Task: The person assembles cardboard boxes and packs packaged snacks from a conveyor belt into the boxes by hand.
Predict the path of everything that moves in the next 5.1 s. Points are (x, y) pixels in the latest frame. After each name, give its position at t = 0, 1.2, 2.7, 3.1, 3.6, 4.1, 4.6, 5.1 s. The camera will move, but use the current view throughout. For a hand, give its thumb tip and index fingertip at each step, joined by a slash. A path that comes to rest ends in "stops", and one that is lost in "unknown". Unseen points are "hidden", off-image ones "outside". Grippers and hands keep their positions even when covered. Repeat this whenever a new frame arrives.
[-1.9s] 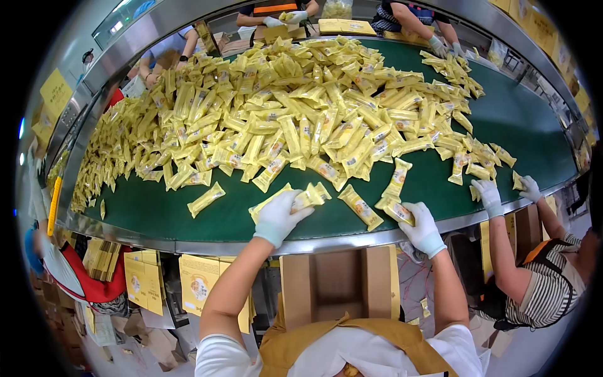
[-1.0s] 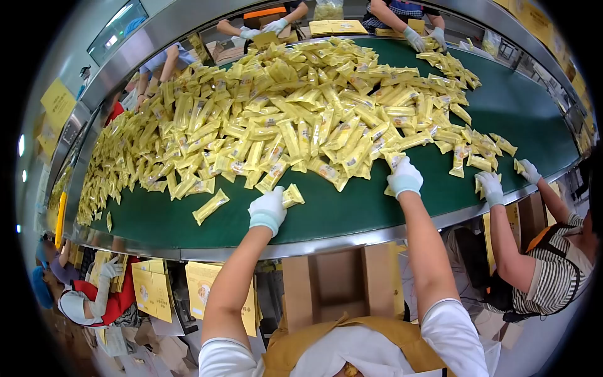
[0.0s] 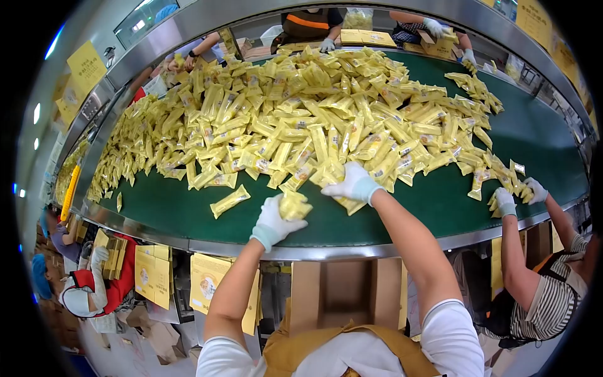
bunch of yellow snack packets: (292, 205) (314, 200) (335, 267) (328, 277) stops
bunch of yellow snack packets: (344, 188) (387, 213) (334, 305) (328, 310) stops
bunch of yellow snack packets: hidden hidden hidden hidden hidden (293, 196) (283, 212) (273, 215)
bunch of yellow snack packets: hidden hidden hidden hidden hidden (353, 208) (394, 254) (394, 225)
left hand: (301, 224)/(280, 193) (323, 222)/(300, 176) (347, 302)/(351, 261) (317, 298)/(338, 277) (307, 171)/(284, 142) (300, 220)/(292, 186) (291, 225)/(280, 200) (271, 223)/(260, 205)
right hand: (324, 194)/(338, 179) (372, 229)/(391, 192) (323, 313)/(320, 305) (341, 315)/(333, 302) (359, 155)/(381, 132) (347, 220)/(345, 189) (388, 233)/(420, 211) (384, 230)/(399, 223)

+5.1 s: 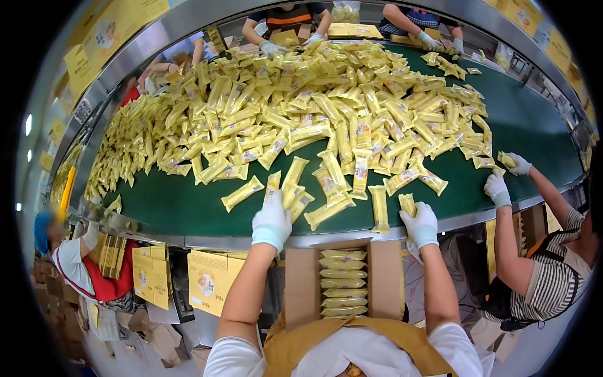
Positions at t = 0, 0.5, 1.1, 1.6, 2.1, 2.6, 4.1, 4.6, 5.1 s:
bunch of yellow snack packets: (292, 204) (289, 201) (291, 169) (293, 193) (262, 188) (281, 205) (319, 272) (323, 270) (290, 267)
bunch of yellow snack packets: (409, 207) (382, 193) (332, 213) (367, 215) (364, 193) (366, 220) (311, 311) (310, 313) (309, 297)
left hand: (290, 211)/(278, 194) (296, 215)/(283, 203) (291, 180)/(286, 166) (303, 212)/(284, 175) (279, 196)/(263, 178) (291, 228)/(273, 195) (326, 303)/(318, 257) (323, 282)/(328, 251) (252, 218)/(260, 208)
right hand: (400, 213)/(413, 205) (382, 209)/(389, 193) (344, 210)/(341, 208) (367, 233)/(370, 196) (355, 209)/(365, 183) (367, 240)/(369, 211) (308, 319)/(300, 291) (313, 316)/(308, 300) (396, 187)/(402, 174)

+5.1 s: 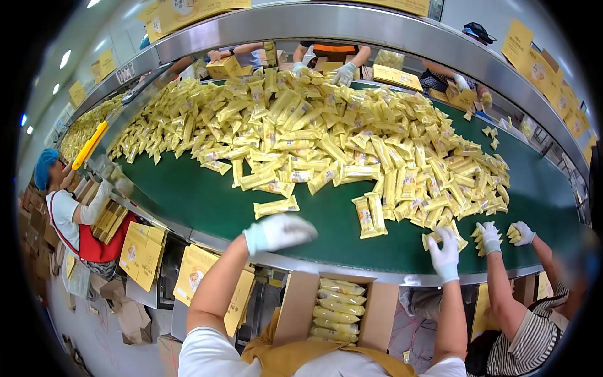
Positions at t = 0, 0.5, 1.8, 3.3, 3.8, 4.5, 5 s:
yellow cardboard box: (337, 311) (337, 311) (337, 311) (337, 311) (310, 310) (311, 306) (297, 273)
small bunch of yellow snack packets: hidden (306, 210) (302, 233) (324, 323) (322, 323) (318, 327) hidden
small bunch of yellow snack packets: hidden (374, 216) (379, 229) (314, 347) (317, 349) (317, 349) hidden
left hand: (304, 241)/(312, 233) (316, 220)/(308, 192) (300, 242)/(297, 226) (321, 336)/(336, 315) (315, 331)/(327, 307) (319, 354)/(329, 315) (249, 290)/(248, 278)
right hand: (430, 240)/(437, 229) (363, 221)/(377, 201) (380, 241)/(389, 231) (325, 359)/(327, 353) (348, 335)/(349, 336) (329, 281)/(343, 276) (339, 268)/(338, 262)

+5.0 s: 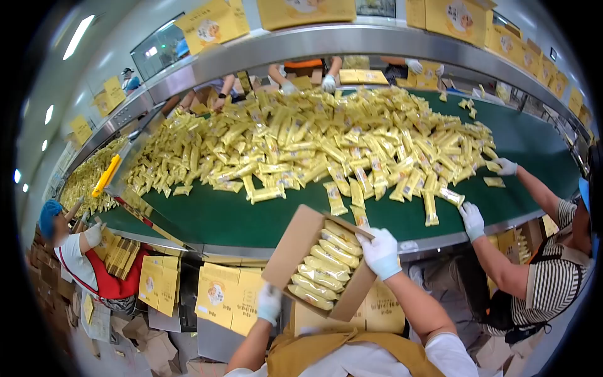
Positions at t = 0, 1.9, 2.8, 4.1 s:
yellow cardboard box: (322, 264) outside stops
yellow cardboard box: (353, 313) (353, 313) (353, 291) (336, 283)
left hand: (281, 287)/(278, 277) (288, 285)/(278, 283) (278, 293)/(295, 287) (319, 312)/(323, 294)
right hand: (361, 236)/(359, 232) (367, 246)/(369, 248) (428, 267)/(420, 254) (353, 335)/(344, 299)

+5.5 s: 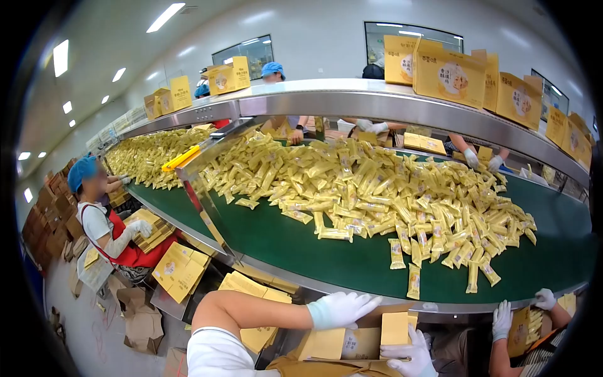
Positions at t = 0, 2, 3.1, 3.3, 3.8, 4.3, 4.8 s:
yellow cardboard box: (363, 337) (372, 330) (341, 321) stops
bunch of yellow snack packets: hidden hidden hidden hidden (321, 255) (322, 270) (338, 256)
bunch of yellow snack packets: hidden hidden hidden hidden (416, 277) (415, 290) (391, 254)
left hand: (356, 323)/(377, 299) (338, 327)/(336, 327) (349, 243)/(349, 227) (361, 231)/(356, 218) (348, 262)/(345, 244) (321, 278)/(328, 264) (335, 269)/(344, 256)
right hand: (384, 364)/(385, 353) (390, 330)/(412, 303) (421, 257)/(433, 246) (415, 240)/(428, 234) (383, 262)/(394, 250) (420, 294)/(419, 282) (389, 262)/(396, 253)

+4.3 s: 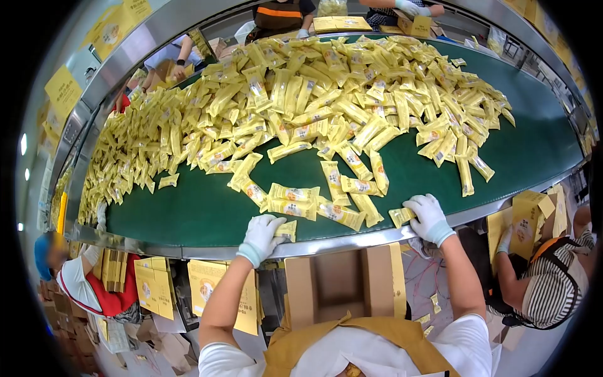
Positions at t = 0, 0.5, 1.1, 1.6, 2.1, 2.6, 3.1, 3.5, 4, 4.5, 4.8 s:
bunch of yellow snack packets: (281, 230) (292, 205) (311, 216) (295, 222) (313, 187) (310, 209) (285, 206) (247, 253) (318, 284) (315, 277) (316, 271)
bunch of yellow snack packets: (405, 215) (360, 177) (368, 189) (364, 208) (355, 179) (363, 206) (374, 210) (310, 301) (316, 296) hidden hidden
left hand: (284, 240)/(284, 220) (296, 223)/(299, 202) (303, 217)/(311, 207) (295, 245)/(294, 201) (327, 183)/(322, 176) (314, 235)/(307, 198) (296, 229)/(270, 185) (260, 285)/(258, 220) (325, 298)/(320, 264) (318, 281)/(320, 257) (319, 274)/(324, 252)
right hand: (414, 219)/(407, 204) (361, 190)/(365, 173) (378, 199)/(374, 186) (364, 225)/(375, 189) (342, 185)/(358, 166) (365, 229)/(363, 195) (366, 227)/(382, 181) (328, 316)/(306, 282) (303, 306)/(296, 291) (303, 290)/(303, 284) (298, 295)/(297, 287)

